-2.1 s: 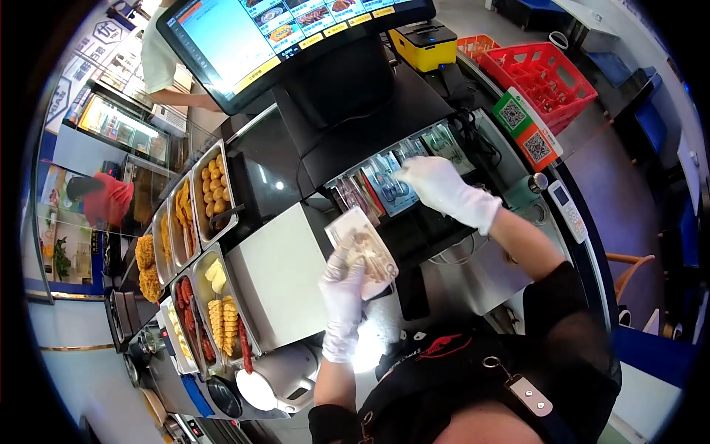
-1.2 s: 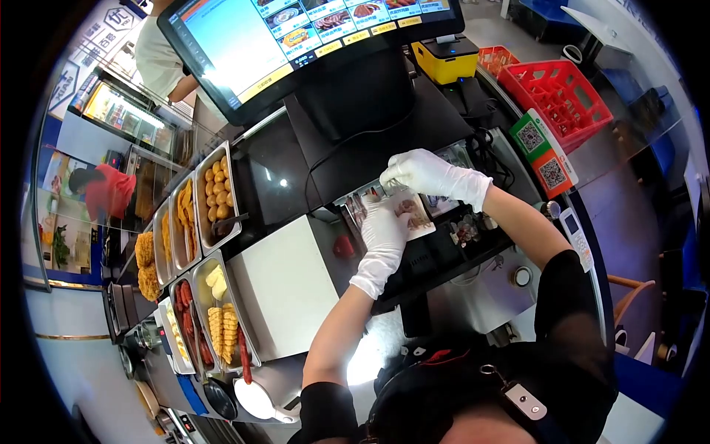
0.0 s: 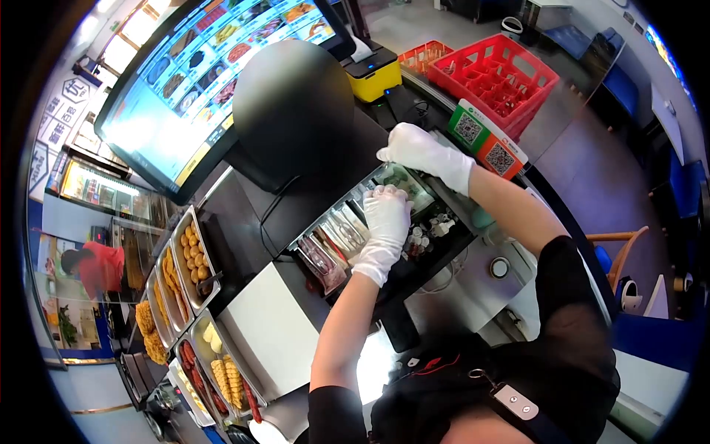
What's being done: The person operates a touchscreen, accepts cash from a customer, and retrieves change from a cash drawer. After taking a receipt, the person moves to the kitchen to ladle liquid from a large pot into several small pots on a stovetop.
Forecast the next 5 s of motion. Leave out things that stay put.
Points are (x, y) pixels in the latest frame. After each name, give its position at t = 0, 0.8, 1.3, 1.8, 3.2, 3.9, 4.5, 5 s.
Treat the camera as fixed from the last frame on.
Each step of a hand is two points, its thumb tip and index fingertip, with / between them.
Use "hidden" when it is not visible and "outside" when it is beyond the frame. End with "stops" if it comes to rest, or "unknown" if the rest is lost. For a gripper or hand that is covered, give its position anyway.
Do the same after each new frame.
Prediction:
green banknotes: (404, 186) (362, 196) (368, 224) (404, 235) (407, 327) (346, 229) (172, 224) (176, 171)
green banknote: hidden (373, 182) (416, 182) (437, 184) (399, 184) hidden hidden hidden
white paper receipt: (361, 49) (361, 49) (361, 49) (361, 49) (361, 49) (356, 45) (370, 87) (391, 162)
left hand: (413, 205)/(405, 199) (349, 205)/(358, 200) (355, 211)/(359, 205) (373, 246)/(389, 221) (404, 328)/(408, 320) (346, 245)/(351, 234) (168, 227)/(170, 223) (169, 173)/(169, 174)
right hand: (381, 156)/(395, 153) (412, 187)/(411, 183) (440, 172)/(432, 168) (462, 195)/(457, 182) (409, 189)/(411, 180) (354, 41)/(363, 41) (358, 46)/(354, 37) (405, 173)/(402, 167)

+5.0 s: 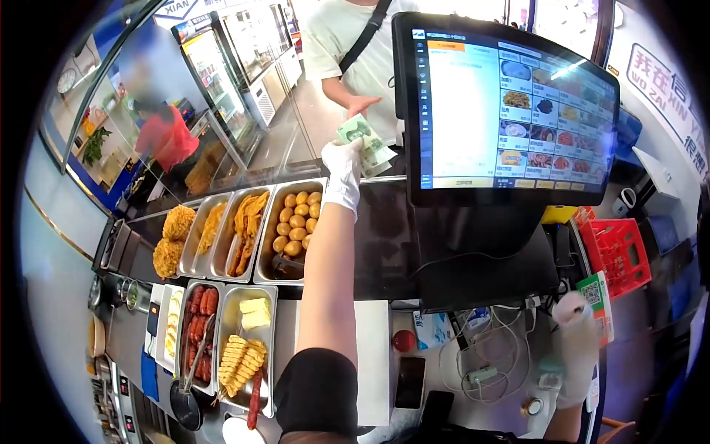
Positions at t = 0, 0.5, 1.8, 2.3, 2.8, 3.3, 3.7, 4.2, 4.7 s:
white paper receipt: (571, 305) (520, 366) outside (126, 426) (113, 366) (116, 351) stops
left hand: (361, 138)/(357, 138) (349, 130)/(350, 142) outside (116, 423)/(114, 418) (103, 359)/(104, 357) (111, 348)/(110, 346) (112, 346)/(108, 344) (110, 344)/(107, 343) (115, 356)/(113, 353)
right hand: (575, 319)/(572, 312) (545, 372)/(536, 355) outside (131, 430)/(132, 427) (113, 372)/(111, 365) (114, 357)/(115, 355) (108, 309)/(109, 307) (110, 309)/(111, 308) (112, 331)/(113, 329)

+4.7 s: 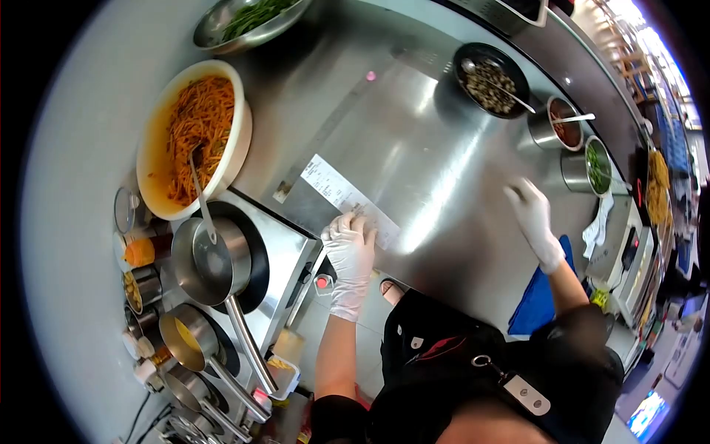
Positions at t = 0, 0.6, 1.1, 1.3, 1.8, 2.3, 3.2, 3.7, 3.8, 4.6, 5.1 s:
blue cloth: (539, 295) (518, 272) (439, 257) stops
black bowl: (598, 335) (598, 335) (598, 335) (598, 335) (598, 337) (568, 241) (500, 227) stops
left hand: (373, 231)/(361, 218) (382, 239)/(363, 220) (384, 245)/(369, 238) (390, 257)/(376, 241) (446, 300)/(444, 287) (423, 347)/(419, 342) (356, 416)/(348, 413) outside outside outside outside
right hand: (508, 191)/(510, 185) (495, 267)/(500, 263) (467, 306)/(469, 296) (586, 354)/(590, 354) (596, 361)/(592, 361) (593, 275)/(592, 268) (502, 299)/(495, 278) (263, 406)/(259, 389) (252, 408)/(252, 396) outside outside

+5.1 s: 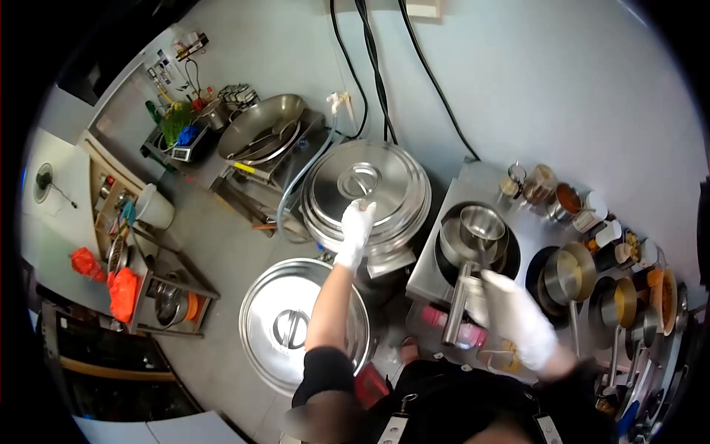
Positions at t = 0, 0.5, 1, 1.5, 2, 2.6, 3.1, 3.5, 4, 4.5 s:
long steel ladle: (485, 272) (510, 261) (495, 251) (533, 303) (644, 359) (656, 343) (533, 239) (400, 208) (379, 212) (386, 211)
round steel pot lid: (364, 189) (343, 192) (309, 177) stops
steel saucepan with yellow broth: (619, 304) (619, 304) (619, 304) (619, 304) (619, 304) (623, 294) (438, 282) (266, 283) (253, 268) (255, 262)
left hand: (373, 206)/(365, 204) (341, 188)/(337, 193) (306, 172)/(296, 169) (519, 213)/(525, 199) (617, 373)/(607, 373) (613, 371)/(611, 367) (440, 421)/(435, 409) (316, 389)/(312, 381) (292, 354)/(290, 349) (292, 350)/(291, 345)
right hand: (491, 273)/(469, 282) (568, 302)/(550, 312) (543, 287)/(533, 301) (569, 364)/(558, 359) (635, 430)/(633, 417) unknown

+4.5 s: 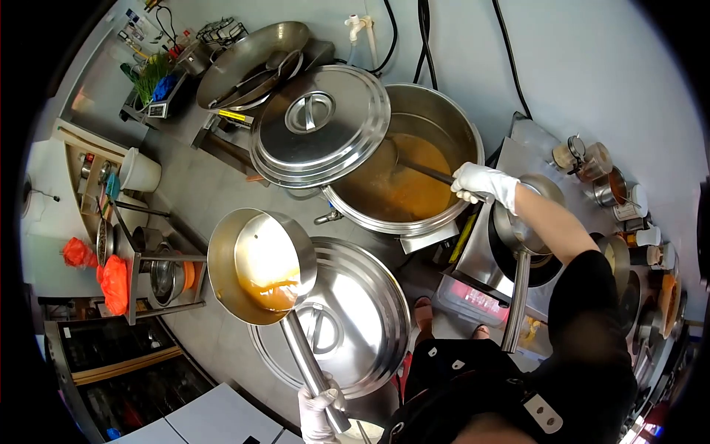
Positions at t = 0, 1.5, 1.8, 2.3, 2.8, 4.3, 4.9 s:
long steel ladle: (427, 172) (450, 179) (478, 187) (547, 216) (603, 253) (542, 258) (617, 261)
steel saucepan with yellow broth: (262, 266) (292, 245) (308, 236) (346, 219) (399, 189) (417, 188) (439, 189)
left hand: (337, 392)/(330, 378) (350, 383)/(345, 370) (357, 381)/(353, 366) (380, 365)/(374, 353) (428, 329)/(424, 325) (444, 331)/(443, 324) (453, 353)/(451, 343)
right hand: (453, 189)/(458, 192) (473, 196)/(478, 202) (511, 214)/(514, 221) (597, 267)/(590, 264) (642, 345)/(633, 315) (588, 347)/(595, 317) (613, 356)/(619, 322)

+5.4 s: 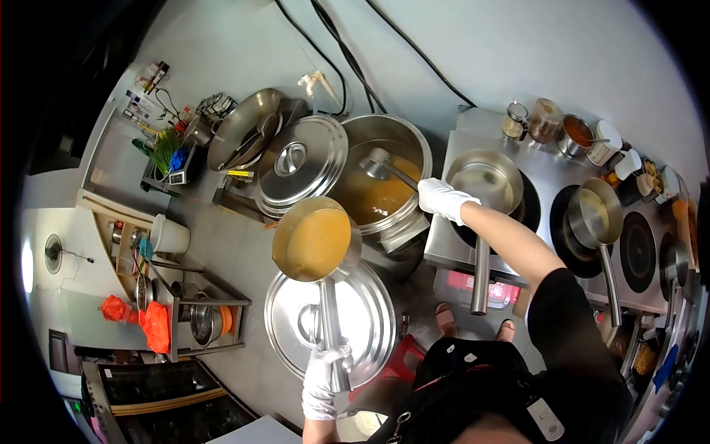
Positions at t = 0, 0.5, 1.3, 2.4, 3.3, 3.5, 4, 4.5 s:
long steel ladle: (408, 181) (397, 180) (433, 163) (447, 178) (547, 257) (552, 285) (562, 252) (562, 252)
steel saucepan with yellow broth: (315, 240) (295, 246) (321, 230) (342, 220) (585, 205) (668, 239) (685, 273) (665, 264)
left hand: (345, 350)/(346, 342) (333, 348)/(334, 340) (351, 331)/(350, 324) (361, 325)/(360, 320) (530, 386)/(523, 366) (628, 362)/(621, 348) (660, 325)/(655, 323) (641, 314)/(637, 313)
right hand: (429, 202)/(427, 199) (416, 199)/(416, 197) (469, 191)/(463, 186) (509, 234)/(493, 207) (594, 308)/(585, 313) (612, 321)/(589, 333) (610, 351)/(602, 351) (607, 331)/(597, 330)

